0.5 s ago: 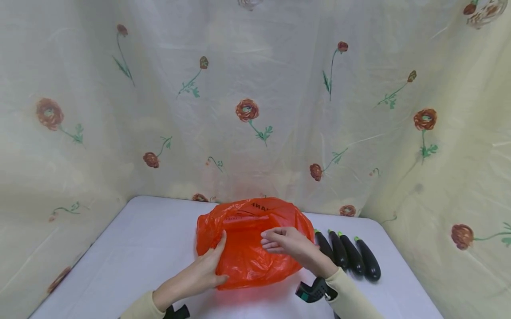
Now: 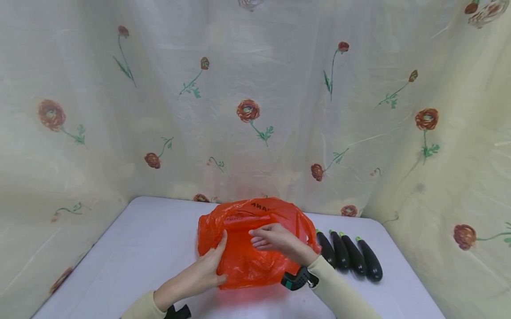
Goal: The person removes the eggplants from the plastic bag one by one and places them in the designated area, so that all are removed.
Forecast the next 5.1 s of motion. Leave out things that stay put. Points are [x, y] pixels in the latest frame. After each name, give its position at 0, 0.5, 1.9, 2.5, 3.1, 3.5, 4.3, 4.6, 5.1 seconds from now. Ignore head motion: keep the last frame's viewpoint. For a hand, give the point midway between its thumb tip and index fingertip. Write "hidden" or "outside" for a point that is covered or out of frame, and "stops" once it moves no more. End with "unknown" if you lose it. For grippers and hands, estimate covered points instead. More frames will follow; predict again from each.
dark purple eggplant: hidden hidden hidden hidden hidden [230, 261] [235, 248] [240, 245] [249, 246]
right hand: [257, 229] [250, 232] [234, 237] [228, 241] unknown

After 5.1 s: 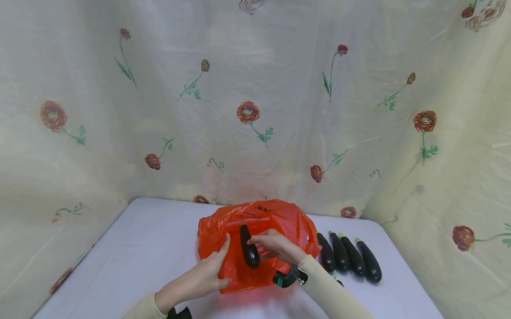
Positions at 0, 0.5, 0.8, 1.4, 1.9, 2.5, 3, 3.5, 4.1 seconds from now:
dark purple eggplant: [249, 247] [252, 249] [254, 251] [262, 254] [273, 261] [291, 274] [311, 285] [329, 290] [350, 295]
right hand: [255, 236] [258, 239] [260, 239] [269, 243] [279, 249] [297, 260] [317, 270] [333, 276] [353, 286]

